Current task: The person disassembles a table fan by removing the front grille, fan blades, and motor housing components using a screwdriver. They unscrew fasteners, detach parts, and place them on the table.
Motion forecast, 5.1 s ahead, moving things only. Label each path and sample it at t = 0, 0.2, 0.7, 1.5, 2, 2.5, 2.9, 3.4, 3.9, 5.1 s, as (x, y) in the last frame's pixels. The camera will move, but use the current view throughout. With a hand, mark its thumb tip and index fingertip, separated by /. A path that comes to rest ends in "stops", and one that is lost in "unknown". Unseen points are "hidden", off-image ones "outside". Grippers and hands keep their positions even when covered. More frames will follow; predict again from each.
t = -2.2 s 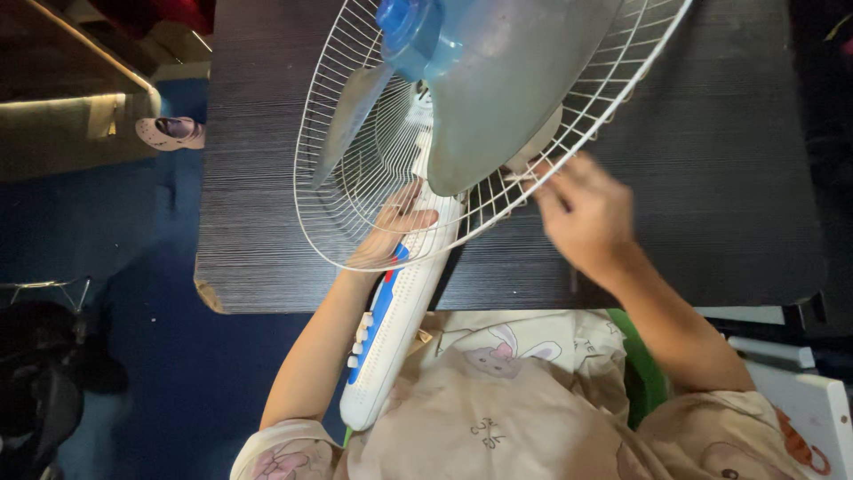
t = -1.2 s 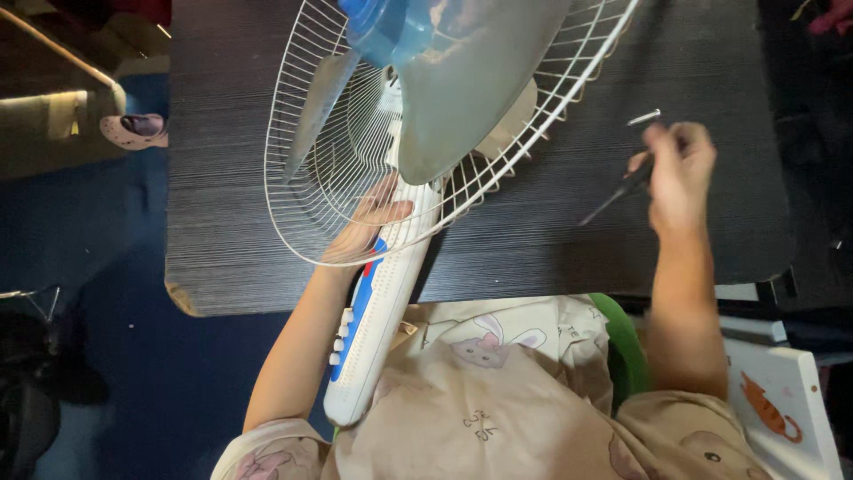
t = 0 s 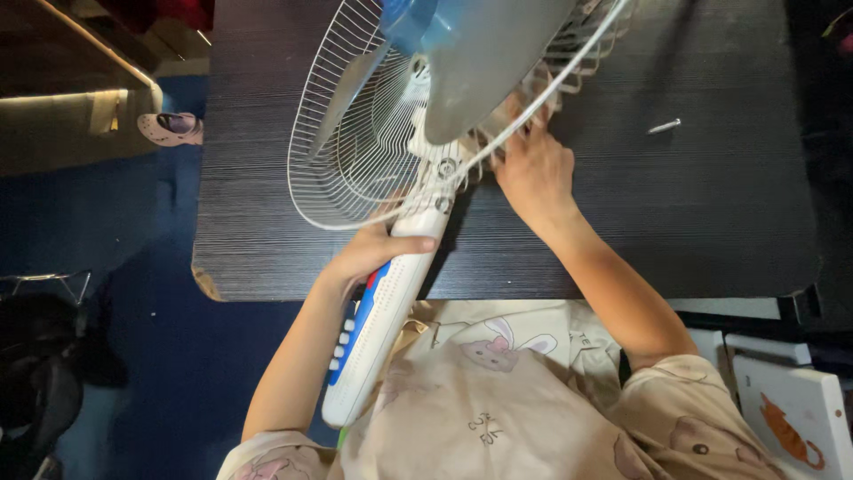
white fan stand column with blue button panel: (380, 309) (388, 310) (402, 310) (414, 319) (416, 321) (423, 327) (423, 333) (422, 320) (418, 316) (424, 329)
fan motor head with white wire rear grille: (446, 93) (455, 67) (458, 73) (452, 114) (445, 120) (441, 123) (440, 122) (445, 111) (443, 112) (450, 130)
translucent blue three-blade propeller: (424, 20) (421, 11) (422, 14) (412, 42) (405, 47) (399, 54) (395, 55) (402, 44) (403, 46) (401, 61)
blue blade cap: hidden hidden hidden (381, 25) (378, 31) (371, 35) (368, 37) (372, 29) (373, 28) (374, 49)
metal torsion spring: (446, 169) (450, 148) (454, 149) (448, 221) (456, 224) hidden hidden hidden hidden hidden
left hand: (430, 245)/(418, 189) (439, 274)/(422, 203) (459, 252)/(398, 200) (432, 245)/(464, 228) (437, 247)/(454, 226) (467, 250)/(466, 229) (481, 260)/(442, 231) (458, 243)/(438, 215) (447, 234)/(440, 210) (447, 266)/(444, 236)
right hand: (490, 155)/(511, 91) (482, 135)/(525, 58) (487, 135)/(537, 54) (509, 161)/(520, 119) (488, 226)/(502, 199) (476, 283)/(521, 218) (453, 303)/(496, 226) (436, 299)/(491, 224) (485, 250)/(483, 230) (659, 141)/(685, 133)

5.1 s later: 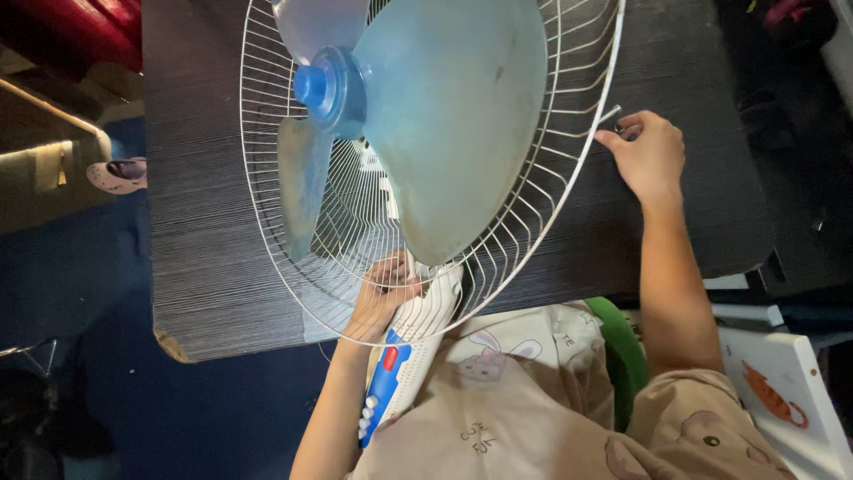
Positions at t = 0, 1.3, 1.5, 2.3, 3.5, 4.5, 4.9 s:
white fan stand column with blue button panel: (404, 353) (418, 307) (422, 309) (422, 307) (336, 314) (200, 287) (194, 282)
fan motor head with white wire rear grille: (400, 153) (398, 161) (399, 164) (399, 162) (391, 127) (391, 93) (393, 99)
translucent blue three-blade propeller: (340, 93) (330, 116) (329, 119) (331, 117) (331, 80) (333, 30) (354, 20)
blue blade cap: (311, 85) (299, 115) (297, 116) (297, 115) hidden hidden hidden
black screwdriver: (626, 132) (523, 314) (504, 318) (499, 262) (688, 158) (527, 197) (437, 266)
metal torsion spring: hidden hidden hidden hidden (390, 188) (361, 167) (353, 181)
small metal nut: (618, 129) (602, 126) stops
small metal nut: hidden hidden hidden hidden (625, 140) (612, 122) (612, 122)
left hand: (417, 287)/(411, 257) (446, 308)/(413, 265) (448, 310)/(399, 262) (448, 314)/(398, 263) (373, 276)/(316, 197) (313, 240)/(284, 170) (343, 210)/(328, 166)
right hand: (601, 136)/(625, 125) (534, 327)/(567, 315) (493, 332)/(525, 315) (511, 253)/(524, 236) (746, 150)/(732, 150) (500, 185)/(510, 175) (358, 208)/(365, 225)

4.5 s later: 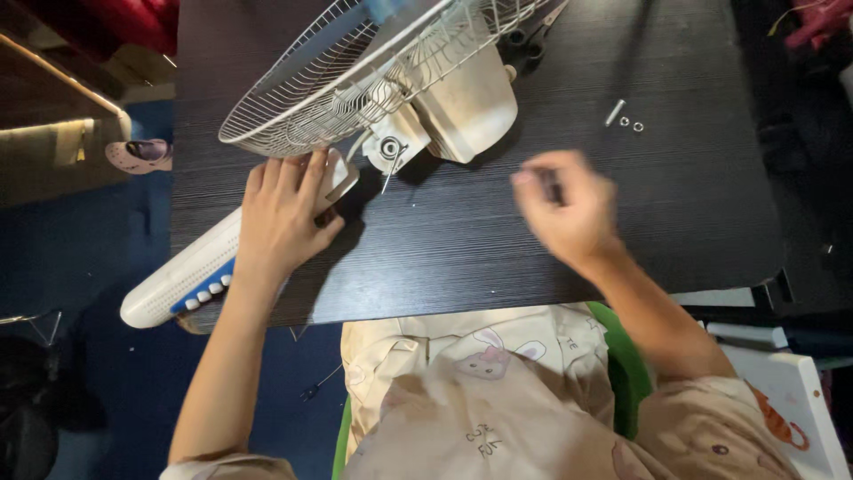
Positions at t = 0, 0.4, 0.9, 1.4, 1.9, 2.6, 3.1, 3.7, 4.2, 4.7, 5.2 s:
white fan stand column with blue button panel: (227, 251) (218, 247) (211, 236) (197, 231) stops
fan motor head with white wire rear grille: (426, 80) (426, 88) (424, 91) (418, 97) (418, 97) (418, 97) (418, 97) (429, 97) (444, 144) (463, 175) (476, 183)
translucent blue three-blade propeller: (380, 13) (398, 7) (384, 15) (371, 15) (371, 15) (371, 15) (371, 15) (368, 9) (428, 55) (472, 142) (478, 143)
blue blade cap: hidden hidden outside outside outside outside outside outside (416, 18) (477, 126) (482, 124)
black screwdriver: (550, 189) (454, 254) (459, 165) (623, 119) (531, 160) (659, 104) (676, 90) (669, 124) (712, 122) (765, 119) (549, 153)
silver bolt: (614, 112) (614, 112) (614, 112) (614, 112) (634, 103) (647, 98) (627, 107) (627, 107) (627, 107) hidden hidden
metal torsion spring: (391, 149) (382, 163) (506, 128) (602, 101) (604, 92) (604, 92) (604, 92) (604, 92) (604, 92) hidden hidden
left hand: (336, 219)/(316, 146) (366, 193)/(358, 148) (377, 188)/(352, 155) (383, 226)/(378, 205) (383, 236)/(382, 218) (398, 244)/(396, 228) (408, 255)/(409, 237) (411, 118)/(394, 81) (357, 256)/(332, 276) (312, 336)/(304, 315) (470, 228)/(478, 34)
right hand: (525, 176)/(535, 167) (383, 191)/(387, 208) (431, 170)/(432, 181) (612, 119)/(618, 138) (514, 166)/(520, 156) (634, 102)/(651, 92) (652, 84)/(662, 81) (662, 118)/(677, 104) (661, 136)/(675, 116) (759, 120)/(768, 91) (518, 171)/(507, 110)

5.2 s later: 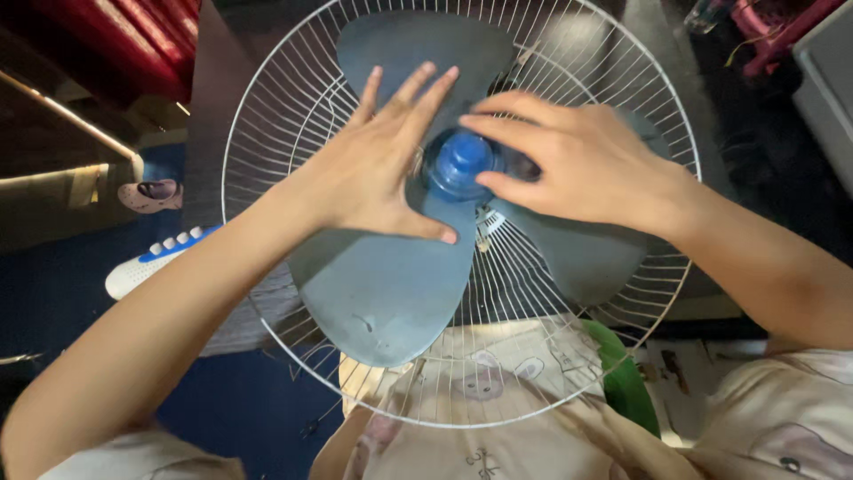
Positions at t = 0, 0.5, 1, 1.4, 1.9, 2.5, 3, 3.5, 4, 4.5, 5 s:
blue blade cap: (467, 151) (471, 166) (476, 158) (473, 157) (473, 158) (474, 154) (473, 153) (592, 120) (659, 101) (655, 102) (651, 103)
black screwdriver: (522, 167) (509, 172) (544, 169) (546, 179) (514, 186) (526, 188) (524, 181) (581, 151) (643, 118) (710, 83) hidden
left hand: (456, 237)/(449, 67) (466, 253)/(453, 76) (466, 252)/(457, 82) (464, 252)/(455, 88) (466, 249)/(456, 92) (465, 250)/(455, 94) (464, 249)/(454, 97) (472, 230)/(469, 107) (466, 231)/(459, 116) (464, 228)/(452, 125) (465, 230)/(452, 130)
right hand: (497, 184)/(482, 131) (459, 196)/(496, 138) (492, 159)/(490, 105) (488, 162)/(487, 111) (477, 190)/(477, 122) (481, 182)/(483, 122) (477, 183)/(483, 106) outside (649, 109)/(672, 82) (668, 64)/(670, 24) (516, 168)/(475, 153)

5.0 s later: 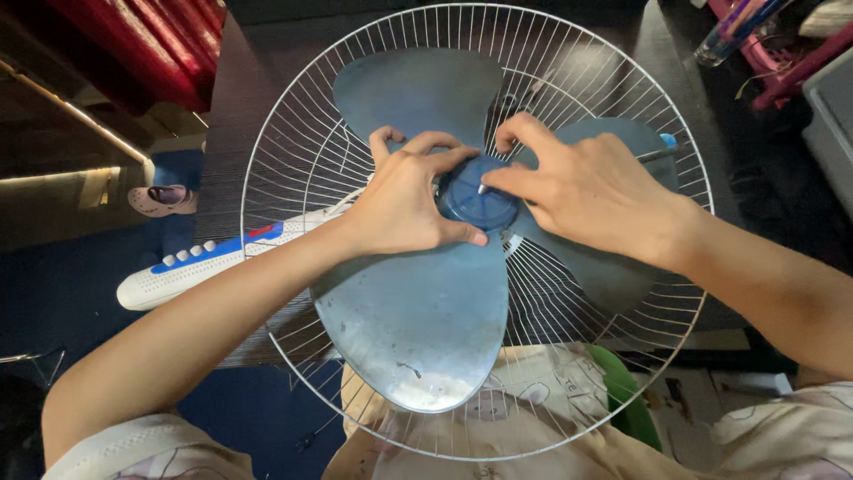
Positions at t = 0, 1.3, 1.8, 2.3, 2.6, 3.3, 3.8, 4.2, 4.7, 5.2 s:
translucent blue three-blade propeller: (480, 195) (478, 193) (438, 69) (100, 37) (263, 97) (282, 69) stops
black screwdriver: hidden hidden (630, 120) (752, 141) (721, 147) hidden hidden hidden hidden hidden
white plastic grille lock ring: hidden hidden (477, 199) (477, 199) (477, 199) (477, 199) (479, 212) (482, 217) (496, 205) (486, 209)
left hand: (480, 253)/(472, 157) (491, 237)/(470, 87) (458, 119)/(433, 27) (157, 44)/outside (272, 128)/(248, 45) (328, 3)/outside (464, 291)/(468, 153) (463, 298)/(469, 173) (474, 275)/(471, 198) (477, 246)/(462, 137)
right hand: (533, 196)/(494, 180) (517, 206)/(488, 181) (598, 125)/(566, 98) (713, 109)/(706, 86) (694, 111)/(691, 97) (528, 248)/(529, 159) (505, 266)/(504, 158) (499, 259)/(499, 158) (523, 191)/(509, 126) (526, 176)/(529, 123)

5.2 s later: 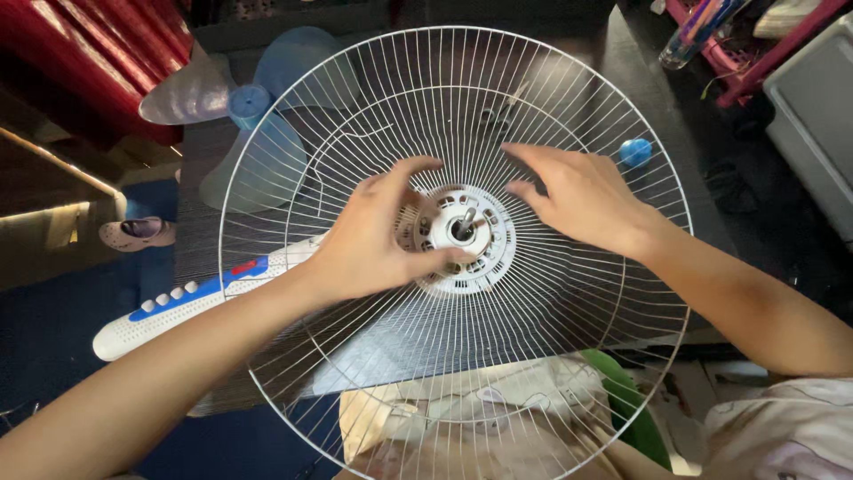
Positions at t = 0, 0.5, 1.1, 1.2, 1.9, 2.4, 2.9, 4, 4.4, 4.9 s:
left hand: (456, 265)/(435, 158) (457, 268)/(445, 180) (458, 255)/(442, 151) (471, 275)/(456, 162) (455, 243)/(433, 160) (454, 241)/(439, 170) (460, 242)/(452, 164) (429, 225)/(428, 169) (437, 233)/(434, 169) (436, 239)/(436, 169)
right hand: (501, 192)/(499, 139) (518, 189)/(517, 137) (497, 249)/(498, 161) (480, 273)/(473, 175) (509, 240)/(503, 162) (509, 251)/(506, 166) (491, 267)/(484, 165) (504, 206)/(498, 146) (487, 275)/(477, 180) (474, 271)/(460, 189)

